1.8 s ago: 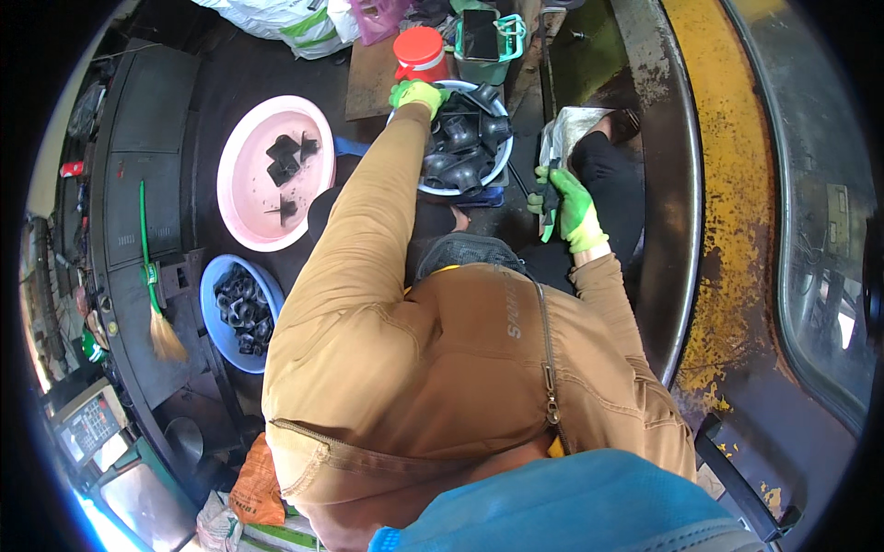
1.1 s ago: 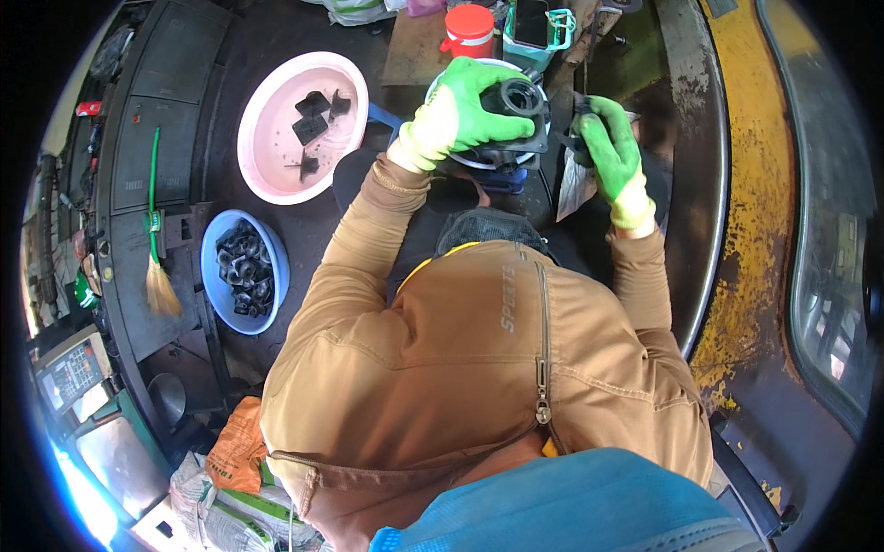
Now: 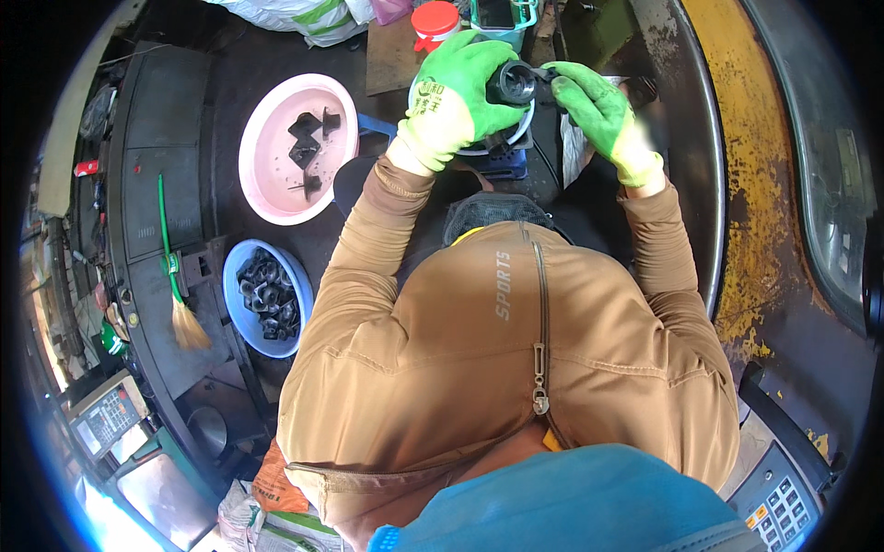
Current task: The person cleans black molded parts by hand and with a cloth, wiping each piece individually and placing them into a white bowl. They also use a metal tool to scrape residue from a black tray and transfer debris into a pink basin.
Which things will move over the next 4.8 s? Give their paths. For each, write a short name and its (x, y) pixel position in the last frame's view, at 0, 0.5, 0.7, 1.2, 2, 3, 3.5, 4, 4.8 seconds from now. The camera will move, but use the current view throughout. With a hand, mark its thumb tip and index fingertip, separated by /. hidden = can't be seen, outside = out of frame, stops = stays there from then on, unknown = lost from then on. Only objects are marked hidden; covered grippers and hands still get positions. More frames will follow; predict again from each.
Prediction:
black plastic horn with square flange: (511, 86) (511, 78) (514, 75) (514, 70) (487, 54) (535, 102) (540, 95) (543, 103) (549, 94)
green-handled metal scraping knife: (550, 76) (539, 81) (538, 79) (534, 78) (611, 95) hidden hidden hidden hidden
left hand: (515, 106)/(515, 57) (512, 101)/(514, 54) (512, 96)/(514, 50) (509, 87)/(517, 46) (509, 69)/(488, 37) (547, 125)/(534, 55) (564, 109)/(537, 62) (564, 119)/(541, 70) (570, 106)/(550, 66)
right hand: (559, 92)/(550, 73) (547, 95)/(539, 71) (543, 95)/(538, 74) (535, 90)/(532, 79) (620, 61)/(584, 47) (580, 90)/(555, 77) (541, 127)/(547, 88) (516, 113)/(527, 68) (530, 102)/(548, 66)

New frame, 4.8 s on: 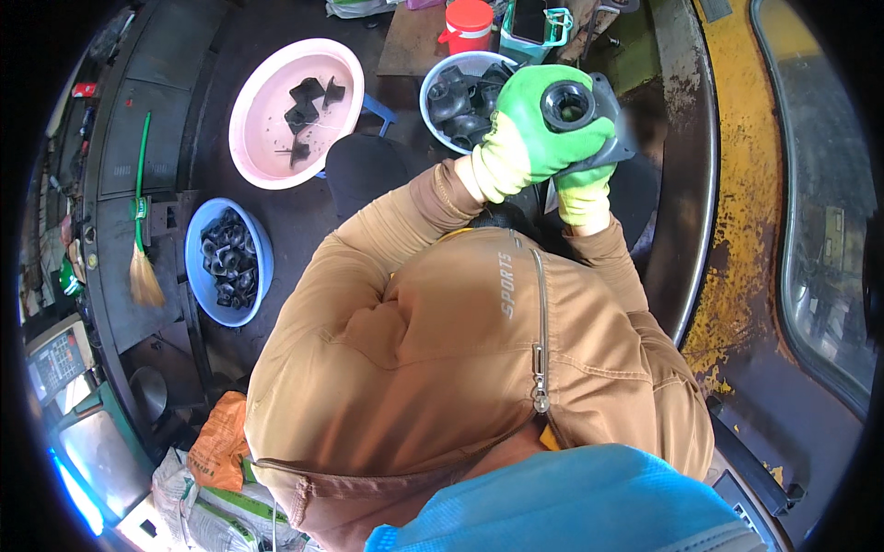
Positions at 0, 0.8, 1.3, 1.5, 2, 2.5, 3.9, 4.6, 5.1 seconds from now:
black plastic horn with square flange: (580, 116) (557, 143) (560, 116) (558, 119) (555, 143) (567, 114) (558, 123) (542, 197) (319, 87)
left hand: (596, 132)/(589, 90) (568, 165)/(585, 134) (577, 134)/(577, 95) (576, 135)/(573, 96) (563, 168)/(582, 133) (554, 146)/(579, 81) (571, 142)/(575, 101) (537, 218)/(574, 195) (345, 89)/(333, 78)
right hand: (555, 118)/(580, 89) (538, 173)/(535, 127) (540, 124)/(563, 93) (536, 126)/(557, 91) (541, 171)/(537, 129) (533, 134)/(550, 92) (531, 124)/(545, 95) (528, 203)/(508, 168) (553, 123)/(547, 121)

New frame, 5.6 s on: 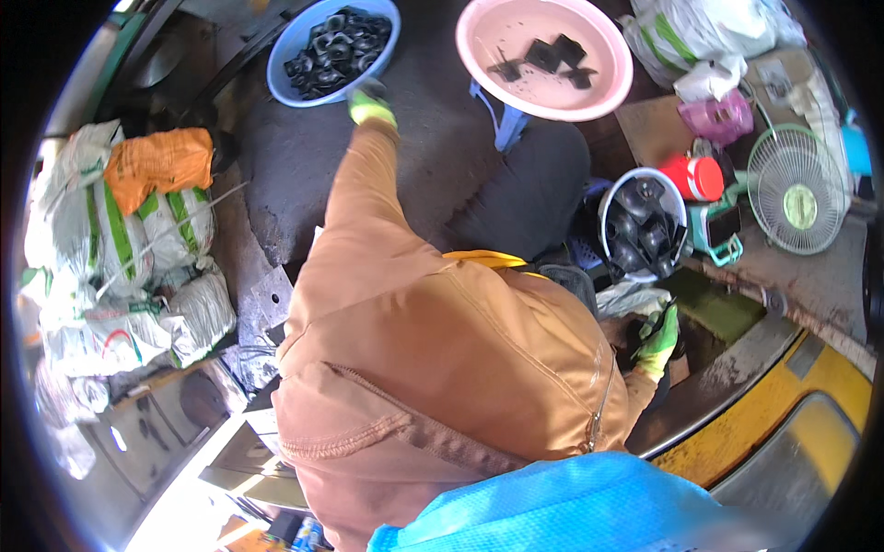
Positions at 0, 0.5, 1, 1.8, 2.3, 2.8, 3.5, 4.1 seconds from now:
black plastic horn with square flange: hidden hidden (673, 246) (684, 331) (687, 334) (689, 338) (686, 351) (658, 349)
green-handled metal scraping knife: (661, 308) (654, 332) (653, 307) hidden hidden hidden hidden hidden
left hand: (370, 88)/(375, 84) (636, 149)/(640, 142) (662, 256)/(681, 228) (677, 345)/(706, 328) (677, 348)/(703, 341) (673, 363)/(712, 332) (678, 372)/(711, 347) (638, 366)/(665, 367)
right hand: (673, 306)/(662, 300) (678, 324)/(669, 310) (671, 302)/(662, 290) (672, 321)/(689, 301) (674, 350)/(695, 314) (676, 320)/(691, 303) (691, 339)/(701, 317) (636, 334)/(656, 301)

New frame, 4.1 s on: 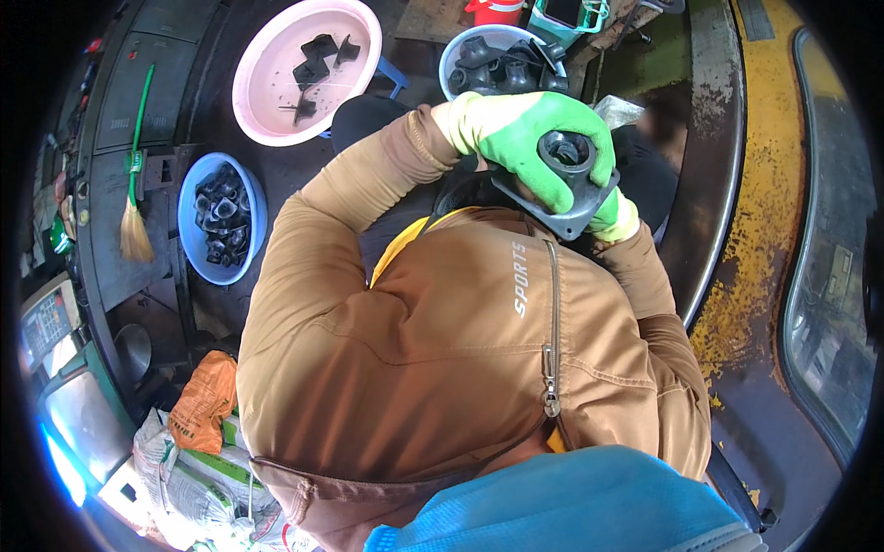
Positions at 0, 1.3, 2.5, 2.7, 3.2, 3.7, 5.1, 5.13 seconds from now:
black plastic horn with square flange: (562, 172) (559, 171) (571, 169) (575, 153) (595, 126) (578, 163) (489, 83) (487, 82)
left hand: (558, 209)/(593, 177) (543, 202)/(593, 186) (563, 207)/(599, 182) (558, 184)/(622, 161) (612, 148)/(612, 98) (576, 201)/(614, 164) (473, 79)/(477, 50) (474, 81)/(479, 52)
right hand: (547, 177)/(535, 130) (526, 191)/(532, 130) (541, 186)/(540, 134) (544, 164)/(547, 110) (591, 119)/(587, 87) (544, 180)/(544, 145) (479, 69)/(522, 14) (482, 68)/(521, 16)

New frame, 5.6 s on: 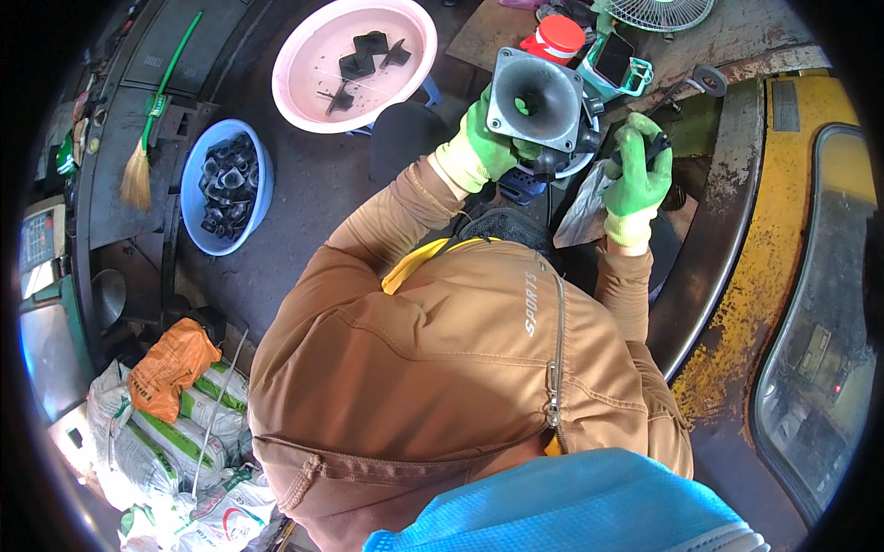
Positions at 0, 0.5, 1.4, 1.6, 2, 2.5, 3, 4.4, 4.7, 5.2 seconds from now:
black plastic horn with square flange: (535, 99) (325, 132) hidden hidden hidden hidden hidden hidden hidden hidden
black plastic horn with square flange: hidden hidden hidden hidden hidden hidden hidden (619, 188) (616, 191) (601, 212)
green-handled metal scraping knife: (652, 149) (629, 227) (629, 213) (627, 217) (615, 203) (611, 196) hidden hidden hidden hidden
left hand: (553, 128)/(551, 83) (337, 136)/(325, 128) (531, 102)/(530, 95) (542, 88)/(507, 76) (529, 87)/(515, 78) (547, 91)/(519, 79) (509, 85)/(512, 89) (625, 219)/(635, 164) (620, 214)/(636, 176) (587, 237)/(625, 230)
right hand: (630, 131)/(634, 118) (647, 189)/(636, 185) (647, 191)/(630, 188) (646, 193)/(628, 190) (627, 183)/(611, 181) (601, 185)/(598, 184) (562, 162)/(572, 164) (592, 179)/(614, 152) (583, 197)/(599, 166) (554, 218)/(565, 172)

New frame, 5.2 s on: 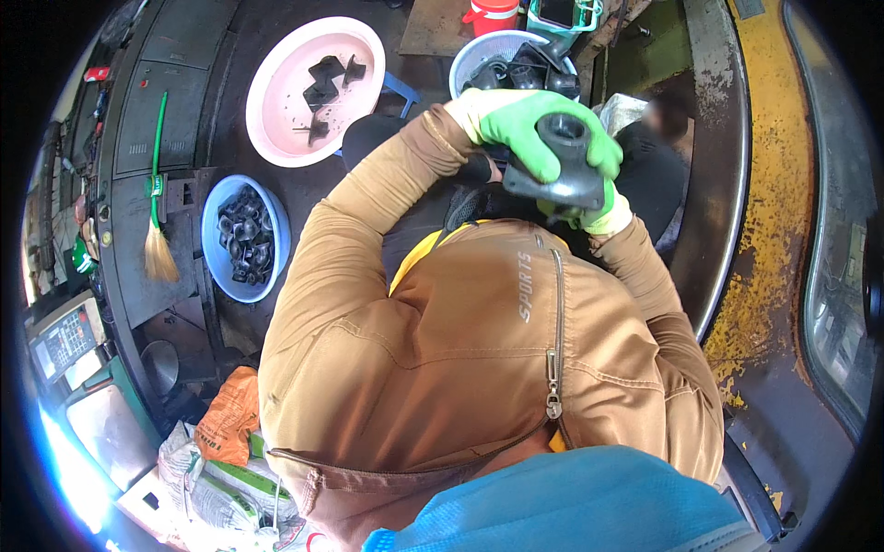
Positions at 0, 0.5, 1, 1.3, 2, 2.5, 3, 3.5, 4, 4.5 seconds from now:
black plastic horn with square flange: (559, 156) (587, 126) (570, 161) (564, 125) (568, 132) (568, 104) (576, 130) (559, 156) (581, 97) (575, 129)
left hand: (548, 187)/(596, 168) (605, 151)/(609, 109) (570, 191)/(598, 160) (564, 159)/(599, 123) (581, 169)/(598, 128) (595, 130)/(592, 86) (595, 162)/(608, 114) (561, 197)/(595, 162) (599, 123)/(603, 72) (594, 157)/(601, 110)
right hand: (530, 178)/(528, 128) (553, 127)/(570, 92) (554, 183)/(545, 131) (556, 145)/(542, 104) (545, 171)/(544, 111) (554, 130)/(571, 91) (545, 166)/(550, 105) (547, 192)/(540, 133) (550, 116)/(571, 70) (540, 140)/(553, 95)

